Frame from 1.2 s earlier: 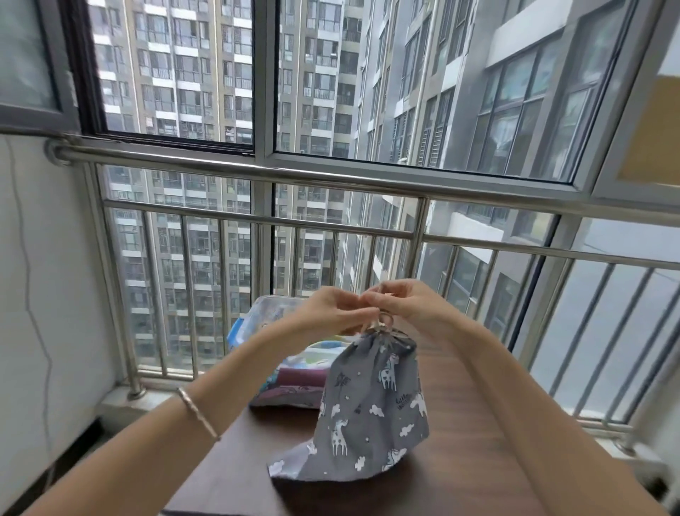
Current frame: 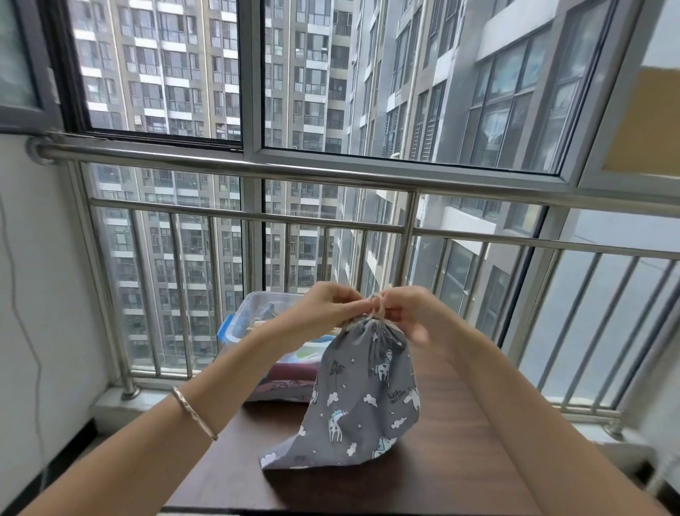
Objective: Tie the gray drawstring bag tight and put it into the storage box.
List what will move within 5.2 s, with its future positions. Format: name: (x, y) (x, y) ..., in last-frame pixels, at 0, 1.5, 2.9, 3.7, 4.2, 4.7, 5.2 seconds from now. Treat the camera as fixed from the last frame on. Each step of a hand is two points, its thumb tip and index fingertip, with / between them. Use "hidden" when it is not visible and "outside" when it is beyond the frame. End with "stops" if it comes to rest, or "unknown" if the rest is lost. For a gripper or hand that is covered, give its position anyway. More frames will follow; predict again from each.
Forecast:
gray drawstring bag with unicorn print: (357, 402) (350, 429) (355, 421) (328, 350) (316, 320) (308, 331) (304, 339)
left hand: (373, 306)/(370, 317) (373, 328)/(371, 314) (352, 323)/(355, 329) unknown
right hand: (374, 313)/(371, 311) (372, 333)/(368, 334) (396, 317)/(393, 321) unknown

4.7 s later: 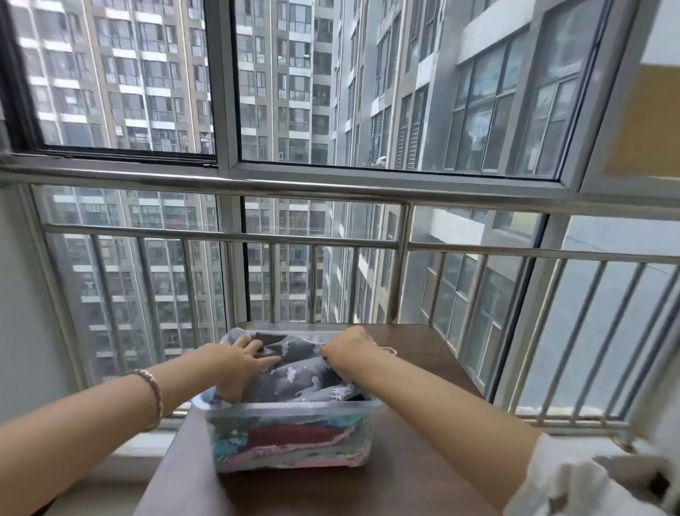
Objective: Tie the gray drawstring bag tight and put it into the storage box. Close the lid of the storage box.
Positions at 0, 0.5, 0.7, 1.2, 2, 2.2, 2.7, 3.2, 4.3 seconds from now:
gray drawstring bag with unicorn print: (295, 375) (291, 385) (297, 396) stops
clear plastic lid with blue handle: hidden hidden (300, 343) (297, 337) (301, 288) (304, 275) (299, 364) (294, 368) (322, 369)
left hand: (230, 390)/(280, 355) (254, 388)/(285, 370) (269, 345)/(283, 338) (271, 320)/(251, 320) (240, 253)/(248, 268) (211, 251)/(235, 268) (242, 357)/(228, 337) (218, 379)/(213, 349) (240, 366)/(217, 351)
right hand: (347, 364)/(330, 348) (341, 395)/(317, 384) (351, 332)/(323, 329) (349, 332)/(351, 326) (358, 266)/(360, 275) (392, 256)/(370, 272) (361, 362)/(370, 341) (358, 381)/(364, 353) (400, 373)/(418, 354)

